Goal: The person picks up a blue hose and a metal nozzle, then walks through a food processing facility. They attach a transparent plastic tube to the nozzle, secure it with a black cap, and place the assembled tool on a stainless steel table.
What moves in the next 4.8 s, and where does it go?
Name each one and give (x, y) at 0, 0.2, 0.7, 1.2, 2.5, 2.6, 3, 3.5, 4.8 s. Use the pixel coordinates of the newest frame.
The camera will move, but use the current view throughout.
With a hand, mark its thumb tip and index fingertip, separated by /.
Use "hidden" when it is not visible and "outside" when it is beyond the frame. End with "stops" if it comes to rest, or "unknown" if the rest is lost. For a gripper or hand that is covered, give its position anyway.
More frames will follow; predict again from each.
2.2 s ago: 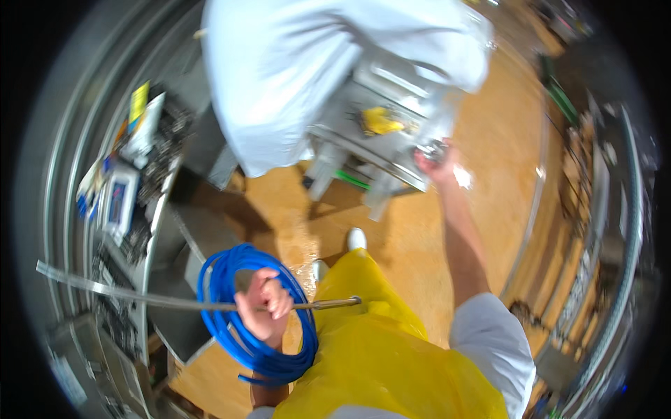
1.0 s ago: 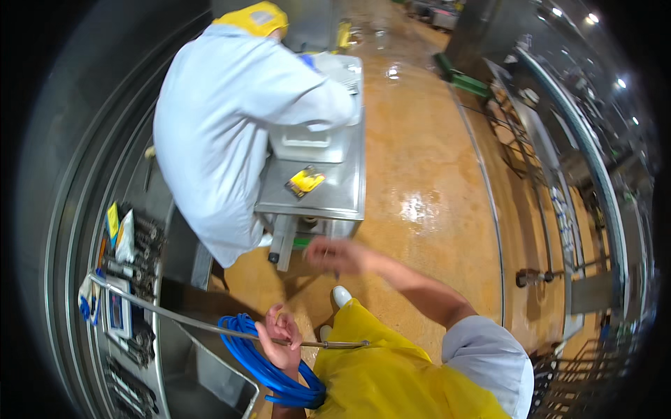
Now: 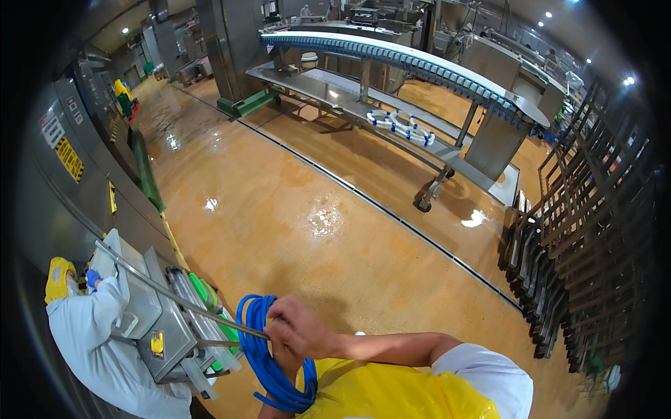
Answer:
coiled blue hose: (273, 353) (288, 300) (313, 162) (353, 110) (251, 107) (244, 105) (220, 93) (204, 89) (177, 75)
long thin metal tube: (210, 315) (231, 270) (308, 153) (344, 104) (238, 105) (233, 103) (223, 93) (200, 90) (172, 75)
round steel nozzle fitting: hidden hidden (315, 151) (349, 108) (246, 104) (242, 103) (212, 93) (191, 90) (176, 75)
white and blue ribbed chain loops: (401, 127) (401, 127) (401, 127) (400, 119) (338, 86) (319, 90) (254, 91) (226, 70) (210, 83)
left hand: (266, 328)/(282, 318) (274, 277)/(287, 268) (304, 146)/(318, 148) (344, 103)/(349, 110) (239, 104)/(245, 103) (235, 102)/(241, 102) (207, 93)/(212, 92) (188, 90)/(191, 90) (173, 75)/(176, 75)
right hand: (273, 327)/(271, 312) (289, 277)/(284, 252) (382, 191)/(385, 191) (414, 131)/(419, 125) (344, 63)/(340, 66) (328, 65)/(324, 68) (259, 73)/(252, 77) (237, 51)/(225, 57) (206, 78)/(206, 80)

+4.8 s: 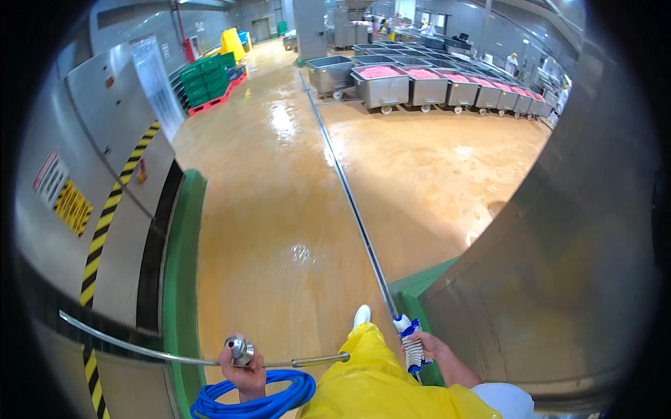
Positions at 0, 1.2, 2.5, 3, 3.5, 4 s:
coiled blue hose: (254, 395) (401, 105) (498, 87) (520, 91) (538, 96) (552, 104)
long thin metal tube: (208, 362) (398, 95) (496, 82) (518, 86) (537, 93) (550, 99)
round steel nozzle fitting: (240, 351) (404, 97) (498, 83) (520, 89) (538, 94) (551, 100)
white and blue ribbed chain loops: (411, 346) (464, 205) (515, 166) (535, 151) (547, 156) (563, 150)
left hand: (221, 347)/(237, 340) (399, 92)/(407, 96) (496, 80)/(500, 84) (518, 87)/(521, 90) (537, 91)/(539, 94) (550, 98)/(551, 101)
right hand: (410, 336)/(402, 338) (472, 198)/(468, 202) (522, 165)/(522, 171) (539, 153)/(537, 153) (553, 157)/(551, 160) (565, 150)/(564, 153)

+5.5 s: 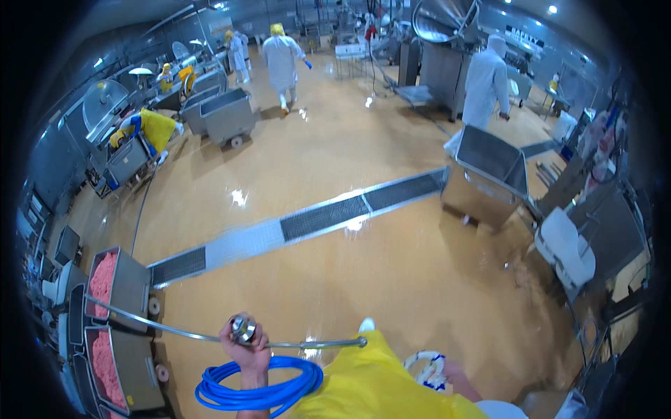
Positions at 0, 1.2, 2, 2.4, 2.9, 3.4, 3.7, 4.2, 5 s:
coiled blue hose: (259, 384) (372, 116) (421, 74) (448, 68) (474, 74) (500, 77) (512, 78) (523, 80) (536, 83)
long thin metal tube: (220, 339) (354, 97) (412, 61) (445, 57) (474, 66) (502, 73) (509, 71) (519, 74) (530, 76)
round steel nozzle fitting: (242, 330) (362, 100) (421, 68) (456, 71) (484, 78) (509, 82) (516, 79) (525, 81) (532, 80)
white and blue ribbed chain loops: (426, 370) (432, 145) (461, 106) (482, 105) (494, 133) (515, 141) (525, 140) (539, 115) (547, 108)
left hand: (229, 320)/(246, 317) (356, 95)/(363, 98) (419, 64)/(423, 68) (455, 67)/(457, 72) (484, 77)/(486, 80) (508, 80)/(510, 83) (515, 77)/(517, 80) (524, 79)/(526, 81) (531, 77)/(532, 80)
right hand: (440, 360)/(437, 363) (439, 144)/(437, 149) (468, 110)/(465, 114) (488, 109)/(486, 113) (496, 138)/(496, 145) (515, 146)/(516, 153) (523, 143)/(524, 149) (543, 121)/(544, 125) (548, 108)/(549, 113)

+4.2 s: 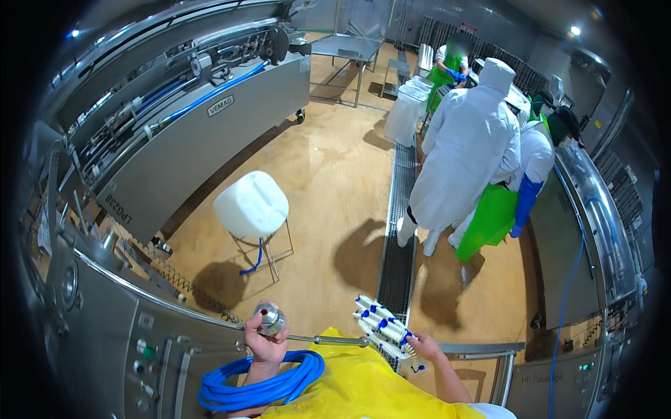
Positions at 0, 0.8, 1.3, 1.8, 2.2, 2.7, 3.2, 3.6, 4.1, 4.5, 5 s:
coiled blue hose: (261, 381) (320, 158) (336, 90) (357, 71) (351, 58) (356, 51) (358, 47) (360, 46) (366, 48) (365, 50) (366, 62)
long thin metal tube: (215, 321) (276, 147) (312, 82) (333, 61) (335, 56) (341, 49) (343, 46) (349, 45) (351, 48) (355, 52) (354, 65)
round steel nozzle fitting: (269, 319) (292, 147) (322, 87) (337, 64) (342, 60) (347, 53) (346, 49) (349, 47) (353, 50) (358, 54) (362, 63)
white and blue ribbed chain loops: (386, 330) (378, 193) (390, 129) (383, 95) (382, 72) (383, 39) (362, 42) stops
left hand: (253, 314)/(271, 308) (282, 142)/(292, 142) (317, 83)/(323, 85) (334, 61)/(338, 64) (339, 56)/(341, 59) (343, 51)/(345, 53) (343, 47)/(344, 50) (347, 45)/(347, 48) (349, 48)/(352, 50) (353, 52)/(359, 53) (355, 63)/(361, 65)
right hand: (408, 340)/(412, 337) (379, 175)/(385, 184) (393, 117)/(394, 124) (383, 83)/(385, 91) (387, 65)/(389, 70) (385, 30)/(385, 33) (365, 39)/(367, 41) (360, 55)/(361, 54) (353, 53)/(349, 52) (358, 52)/(355, 55) (364, 65)/(361, 61)

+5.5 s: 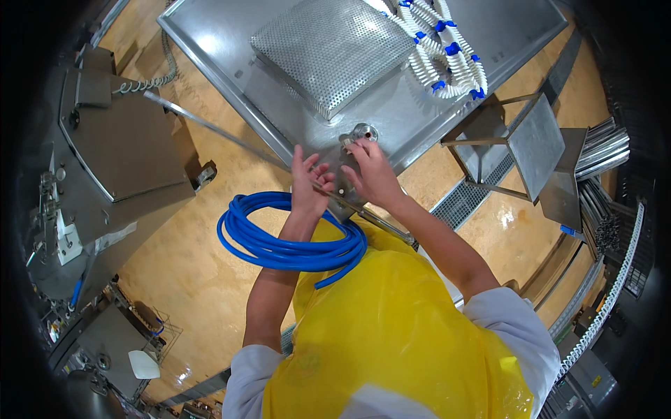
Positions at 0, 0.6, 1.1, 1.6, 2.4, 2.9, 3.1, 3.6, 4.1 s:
coiled blue hose: (292, 235) (245, 278) (232, 314) (228, 272) (220, 43) (232, 22) (228, 27) (231, 26) (222, 5)
long thin metal tube: (285, 168) (367, 124) (444, 118) (448, 112) (466, 120) (452, 101) (427, 69) (419, 62) (407, 44)
left hand: (295, 147)/(319, 156) (251, 228)/(292, 239) (196, 293)/(220, 275) (187, 302)/(207, 263) (229, 76)/(229, 50) (254, 44)/(239, 18) (318, 158)/(316, 136) (225, 73)/(203, 44) (204, 40)/(192, 43)
right hand: (348, 171)/(345, 153) (370, 157)/(370, 168) (429, 141)/(428, 155) (429, 149)/(431, 163) (454, 165)/(452, 173) (439, 147)/(439, 153) (422, 104)/(419, 111) (415, 83)/(415, 84) (396, 77)/(408, 59)

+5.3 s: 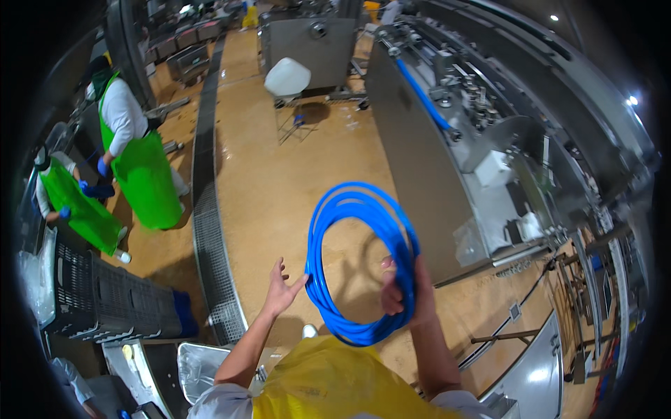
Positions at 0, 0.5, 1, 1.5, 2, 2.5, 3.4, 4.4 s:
coiled blue hose: (363, 264) (298, 115) (244, 66) (226, 50) (216, 42) (209, 44) (213, 31) (214, 28)
left hand: (303, 279)/(284, 264) (241, 159)/(261, 165) (211, 132)/(192, 137) (224, 72)/(223, 69) (197, 57)/(198, 52) (192, 59)/(197, 61) (214, 39)/(212, 41) (210, 33)/(212, 32)
right hand: (425, 258)/(386, 268) (355, 120)/(346, 128) (273, 74)/(270, 78) (259, 69)/(261, 72) (234, 62)/(232, 69) (234, 43)/(235, 45) (216, 39)/(214, 41) (232, 45)/(231, 45)

